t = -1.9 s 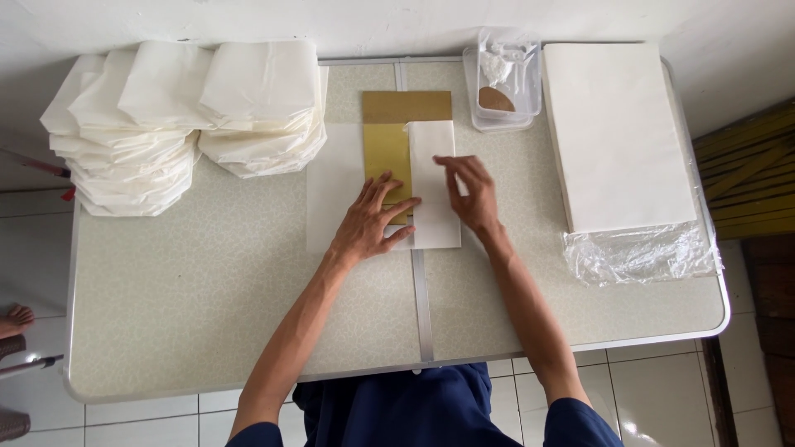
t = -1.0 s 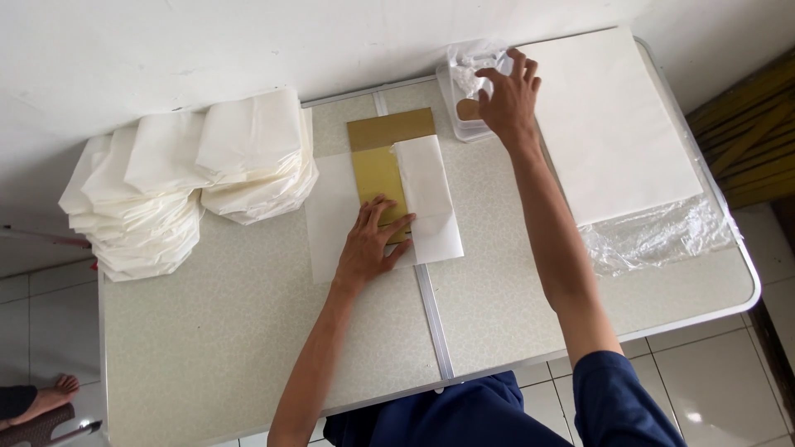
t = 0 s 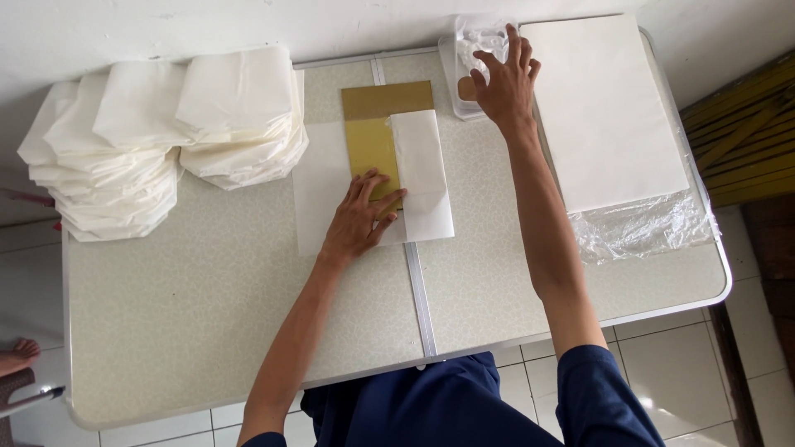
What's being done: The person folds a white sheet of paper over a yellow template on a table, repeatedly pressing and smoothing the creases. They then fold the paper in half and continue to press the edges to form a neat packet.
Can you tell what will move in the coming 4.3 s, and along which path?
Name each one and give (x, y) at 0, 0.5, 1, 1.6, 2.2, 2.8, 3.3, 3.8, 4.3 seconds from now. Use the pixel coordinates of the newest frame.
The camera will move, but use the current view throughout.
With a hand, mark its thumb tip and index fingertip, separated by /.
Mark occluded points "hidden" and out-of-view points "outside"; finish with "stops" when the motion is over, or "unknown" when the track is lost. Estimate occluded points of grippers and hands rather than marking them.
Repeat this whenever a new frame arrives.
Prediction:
left hand: (397, 213)/(403, 190) (398, 212)/(402, 190) (398, 211)/(389, 192) (395, 211)/(391, 188) (390, 209)/(389, 200) (400, 223)/(400, 200) stops
right hand: (473, 72)/(475, 57) (473, 75)/(457, 60) (415, 179)/(400, 176) (422, 178)/(400, 182) (427, 174)/(400, 184) (427, 179)/(401, 178) (429, 183)/(405, 193) (428, 182)/(410, 200) (486, 80)/(472, 77)

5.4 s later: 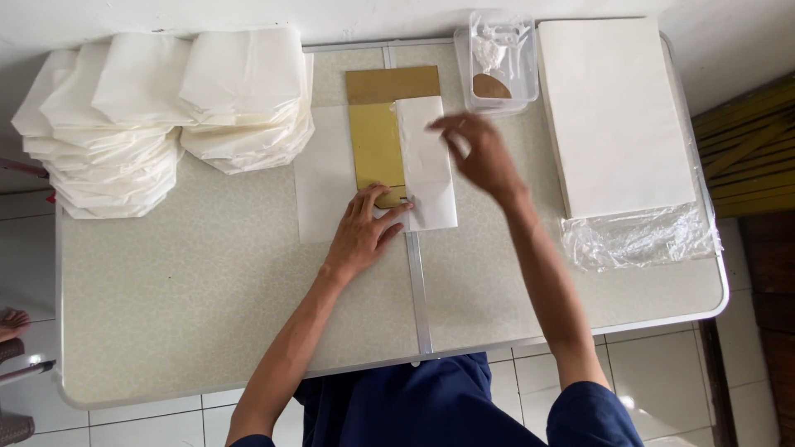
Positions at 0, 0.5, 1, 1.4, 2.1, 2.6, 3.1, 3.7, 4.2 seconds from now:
right hand: (442, 137)/(430, 128) (421, 205)/(410, 195) (415, 211)/(410, 195) (416, 216)/(411, 206) (417, 232)/(412, 228) (415, 223)/(407, 215) (413, 232)/(413, 225) (430, 234)/(421, 229) (431, 197)/(428, 170)

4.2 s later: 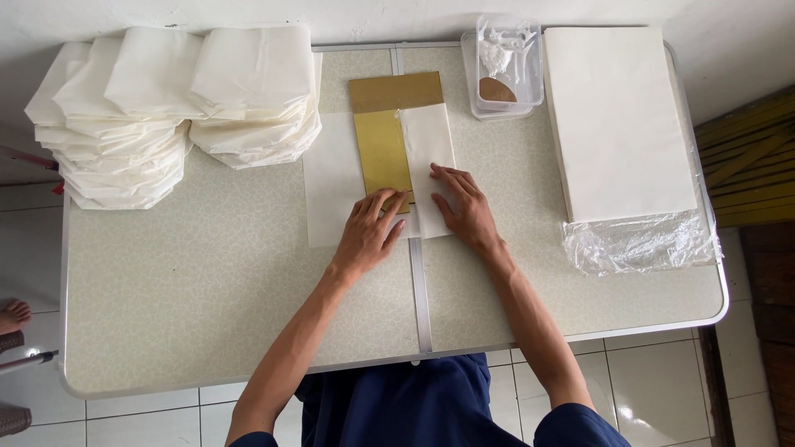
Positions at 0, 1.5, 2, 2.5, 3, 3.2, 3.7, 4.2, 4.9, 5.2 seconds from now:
right hand: (435, 194)/(433, 167) (439, 198)/(432, 159) (447, 188)/(439, 158) (521, 75)/(516, 58) (517, 85)/(506, 62) (528, 75)/(514, 54) (429, 198)/(413, 194) (434, 200)/(416, 208) (433, 206)/(416, 228) (445, 204)/(419, 211)

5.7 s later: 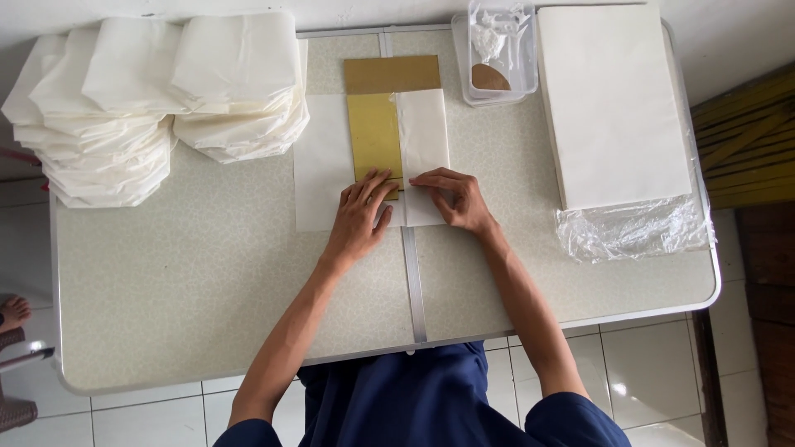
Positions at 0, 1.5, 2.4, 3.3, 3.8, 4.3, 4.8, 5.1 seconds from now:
yellow cardboard template: (388, 127) (383, 111) (385, 118) (381, 117) (379, 117) (378, 116) (384, 125) (385, 126)
left hand: (390, 208)/(398, 187) (393, 210)/(379, 170) (385, 212)/(380, 184) (388, 209)/(380, 185) (387, 209)/(379, 184) (388, 209)/(380, 184) (390, 215)/(385, 194) (398, 218)/(390, 190)
right hand: (434, 192)/(413, 184) (498, 74)/(494, 46) (429, 189)/(407, 188) (434, 186)/(405, 200) (445, 190)/(406, 205) (433, 191)/(409, 214) (454, 161)/(447, 133) (443, 164)/(451, 123)

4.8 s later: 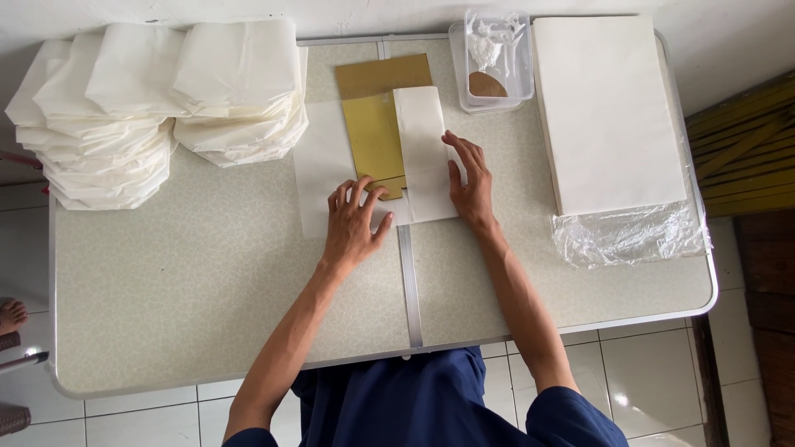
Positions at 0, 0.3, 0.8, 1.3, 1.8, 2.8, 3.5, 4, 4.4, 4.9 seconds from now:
left hand: (391, 215)/(385, 194) (399, 218)/(391, 190) (395, 212)/(393, 182) (385, 208)/(389, 182) (380, 205)/(387, 181) (380, 207)/(388, 183) (387, 202)/(389, 182) (401, 174)/(400, 161) stops
right hand: (453, 162)/(447, 134) (443, 165)/(451, 125) (429, 170)/(444, 126) (419, 174)/(437, 130) (417, 239)/(427, 143) (442, 185)/(434, 149) (422, 176)/(429, 136) (425, 173)/(432, 137) (419, 176)/(429, 138) (417, 176)/(425, 138)

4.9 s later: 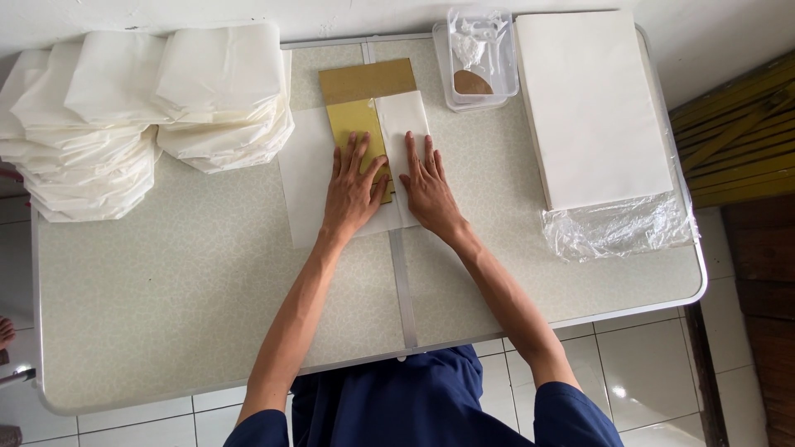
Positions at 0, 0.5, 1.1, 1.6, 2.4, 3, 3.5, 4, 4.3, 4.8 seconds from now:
left hand: (389, 175)/(385, 161) (387, 173)/(384, 160) (379, 170)/(382, 163) (387, 178)/(383, 165) (388, 182)/(374, 151) (388, 195)/(374, 155) (390, 195)/(375, 155) (388, 196)/(376, 156) (388, 190)/(376, 155) (380, 157)/(376, 153)
right hand: (401, 176)/(408, 137) (392, 174)/(415, 130) (418, 171)/(443, 118) (412, 181)/(425, 130) (417, 176)/(424, 129) (423, 177)/(429, 132) (422, 178)/(426, 134) (415, 180)/(425, 133) (413, 181)/(421, 135) (416, 179)/(428, 131)

